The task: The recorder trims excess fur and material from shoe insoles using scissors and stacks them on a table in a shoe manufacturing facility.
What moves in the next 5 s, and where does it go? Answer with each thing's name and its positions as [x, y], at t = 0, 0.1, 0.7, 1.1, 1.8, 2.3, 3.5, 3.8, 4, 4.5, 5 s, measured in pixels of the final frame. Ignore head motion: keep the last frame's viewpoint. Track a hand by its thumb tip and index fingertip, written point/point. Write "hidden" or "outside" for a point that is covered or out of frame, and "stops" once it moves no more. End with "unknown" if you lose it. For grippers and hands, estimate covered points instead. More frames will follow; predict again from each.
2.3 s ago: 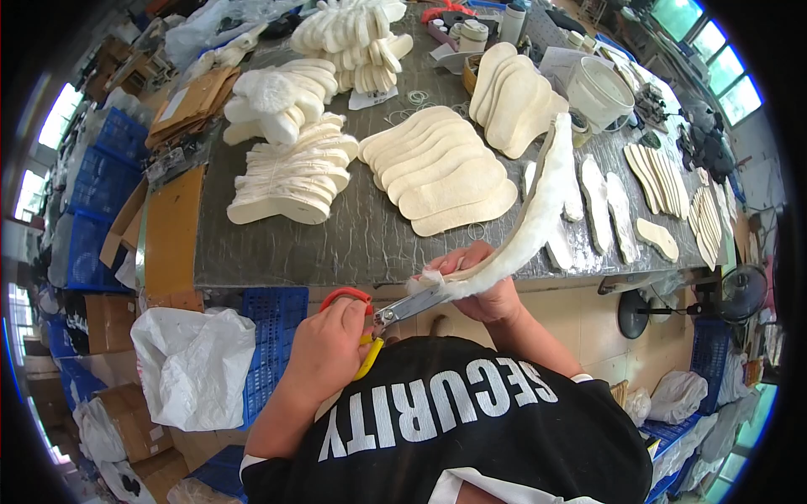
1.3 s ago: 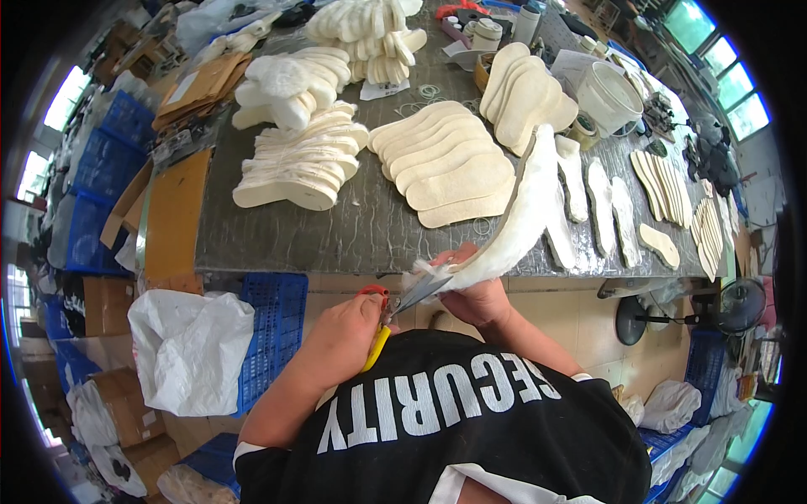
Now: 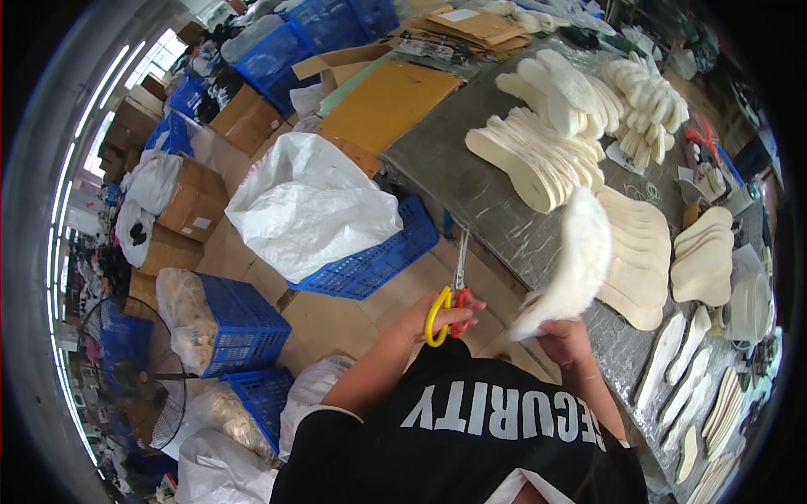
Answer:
red and yellow scissors: [454, 295] [456, 280] [372, 130] [348, 62] [435, 144] stops
fluffy fur-lined insole: [577, 265] [533, 248] [442, 135] [468, 131] [471, 220] [502, 235] [596, 268] [603, 351] [626, 385] [674, 443] [696, 436]
left hand: [469, 311]/[470, 306] [477, 305]/[474, 296] [391, 139]/[387, 138] [355, 66]/[354, 70] [431, 157]/[420, 151] [468, 238]/[499, 217] [595, 191]/[606, 212] [571, 291]/[583, 307] [604, 332]/[614, 342] [669, 404]/[672, 399] [693, 405]/[696, 402]
right hand: [542, 328]/[532, 299] [512, 319]/[504, 285] [428, 173]/[429, 158] [433, 162]/[443, 151] [481, 269]/[483, 269] [513, 285]/[510, 285] [549, 326]/[561, 321] [604, 394]/[628, 389] [631, 433]/[641, 407] [667, 462]/[670, 455] [669, 477]/[667, 473]

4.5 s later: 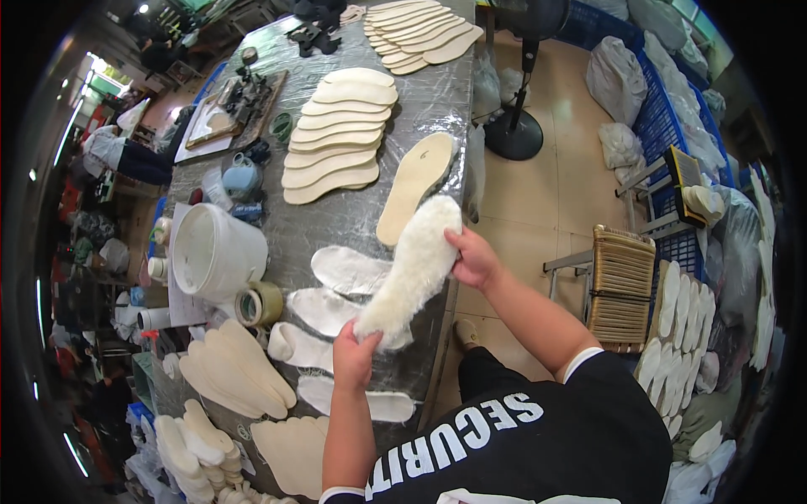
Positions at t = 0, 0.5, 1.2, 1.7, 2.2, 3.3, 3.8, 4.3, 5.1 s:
fluffy fur-lined insole: [412, 271] [379, 195] [408, 188] stops
beige felt insole marked 6: hidden hidden hidden hidden hidden outside [326, 501] [367, 464] [364, 448]
white fur insole liner: [363, 402] [363, 402] [363, 402] [363, 402] [363, 402] [363, 402] [374, 416] [371, 421] [399, 429]
left hand: [379, 334]/[371, 316] [354, 247]/[349, 234] [392, 256]/[388, 233] [394, 248]/[380, 232] [349, 418]/[346, 417] outside/[304, 497] outside/[333, 485] [370, 472]/[384, 453] [384, 476]/[369, 455]
right hand: [441, 230]/[430, 220] [454, 168]/[451, 165] [432, 172]/[434, 173] [459, 173]/[461, 182] [434, 257]/[428, 247] [368, 445]/[354, 440] [419, 444]/[420, 438] [363, 405]/[362, 398] [451, 380]/[449, 369]

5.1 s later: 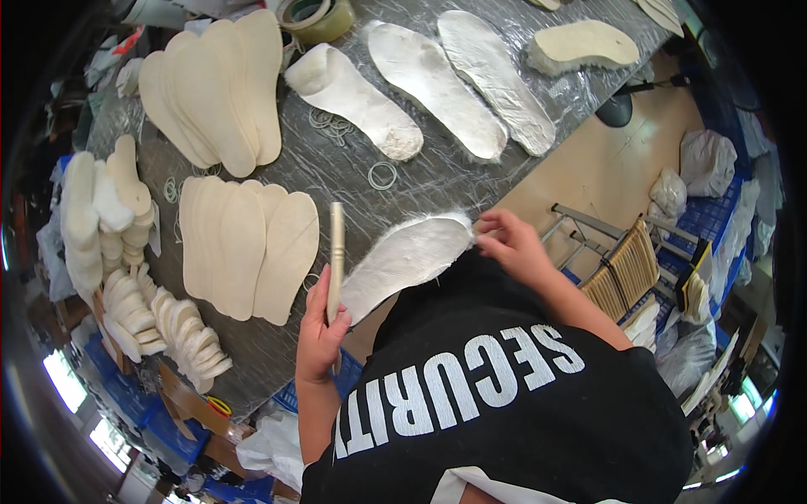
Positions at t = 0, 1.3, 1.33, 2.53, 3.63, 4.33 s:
beige felt insole marked 6: [335, 262] [382, 259] [382, 258] [392, 257] [370, 275] [364, 276]
white fur insole liner: [403, 260] [411, 214] [412, 213] [385, 225] [320, 275] [318, 287]
left hand: [348, 316]/[333, 276] [373, 310]/[346, 277] [373, 309]/[346, 276] [388, 308]/[359, 270] [327, 317]/[334, 311] [339, 309]/[342, 308]
right hand: [482, 236]/[484, 223] [445, 240]/[430, 224] [445, 239]/[430, 223] [417, 284]/[383, 230] [371, 311]/[333, 305] [384, 307]/[340, 291]

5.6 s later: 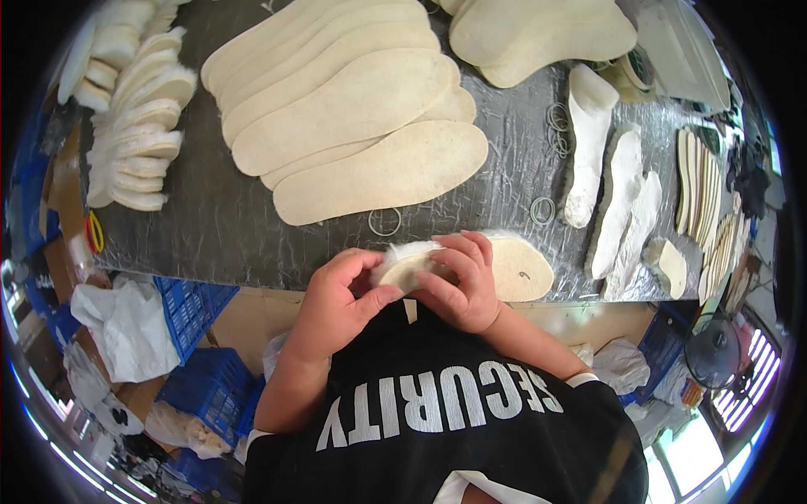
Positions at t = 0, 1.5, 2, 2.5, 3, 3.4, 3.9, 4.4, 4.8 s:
beige felt insole marked 6: [467, 268] [460, 261] [473, 289] [460, 314] [470, 317] [465, 313] [463, 313] [451, 306] [444, 311]
white fur insole liner: [422, 249] [454, 272] [474, 309] [458, 329] [463, 334] [462, 331] [453, 333] [438, 330] [434, 335]
left hand: [390, 289]/[383, 269] [395, 271]/[377, 244] [468, 317]/[480, 312] [462, 318]/[460, 322] [398, 303]/[389, 293] [420, 317]/[422, 309] [436, 307]/[432, 309] [406, 312]/[401, 293] [419, 329]/[425, 320]
right hand: [413, 299]/[416, 272] [463, 252]/[452, 267] [443, 295]/[431, 308] [443, 291]/[421, 296] [495, 342]/[453, 311] [497, 339]/[454, 312] [474, 343]/[449, 326] [447, 324]/[462, 312] [437, 342]/[453, 313]

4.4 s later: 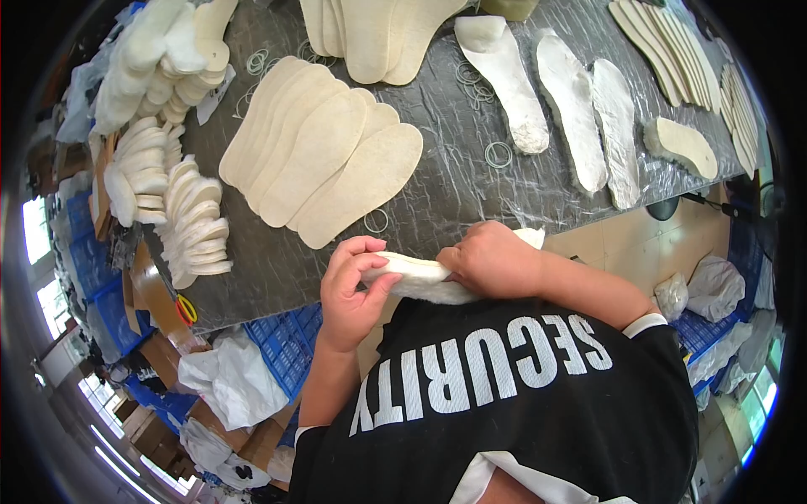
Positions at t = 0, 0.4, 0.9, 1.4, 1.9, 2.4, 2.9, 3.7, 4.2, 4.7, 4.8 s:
beige felt insole marked 6: [439, 263] [434, 269] [437, 280] [430, 272] [413, 235] [436, 228] [453, 237] [456, 245] [449, 243] stops
white fur insole liner: [435, 286] [433, 292] [430, 299] [426, 292] [415, 263] [444, 253] [462, 261] [463, 265] [455, 261] stops
left hand: [398, 278]/[382, 263] [415, 289]/[411, 279] [419, 290]/[414, 291] [401, 296]/[386, 271] [320, 254]/[321, 248] [417, 246]/[416, 239] [446, 256]/[448, 251] [455, 259]/[454, 251] [443, 262]/[437, 243] [433, 261]/[431, 254] [436, 261]/[433, 256]
right hand: [448, 281]/[460, 267] [442, 298]/[451, 271] [441, 310]/[451, 285] [446, 299]/[461, 279] [482, 263]/[461, 231] [480, 255]/[470, 235] [463, 242]/[471, 247] [464, 245]/[467, 239] [474, 262]/[467, 246] [479, 264]/[473, 251] [479, 264]/[473, 251]

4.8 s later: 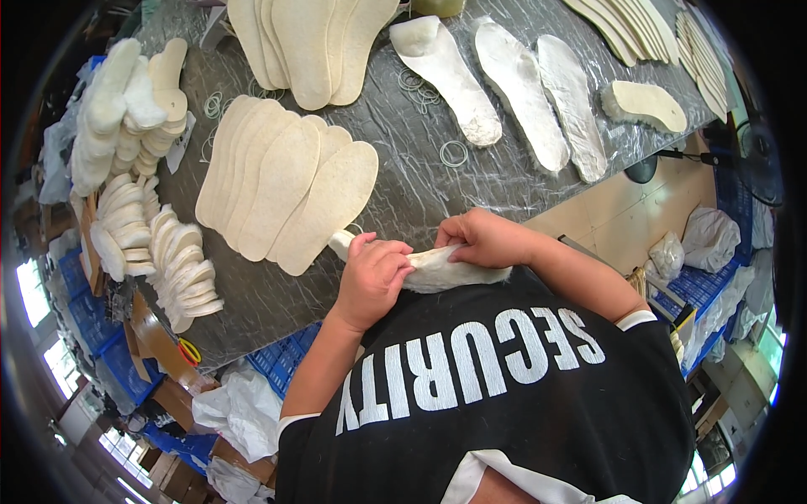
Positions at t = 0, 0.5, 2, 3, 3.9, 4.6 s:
beige felt insole marked 6: [420, 253] [423, 241] [418, 289] [411, 285] [405, 281] [405, 289]
white fur insole liner: [426, 271] [434, 266] [421, 264] [417, 268] [412, 261] [415, 278]
left hand: [409, 269]/[404, 265] [413, 257]/[408, 246] [403, 284]/[399, 277] [402, 286]/[400, 284] [401, 277]/[395, 270] [397, 287]/[395, 285]
right hand: [452, 265]/[444, 253] [430, 248]/[432, 239] [422, 264]/[430, 267] [417, 273]/[421, 266] [417, 257]/[416, 266] [409, 284]/[413, 285]

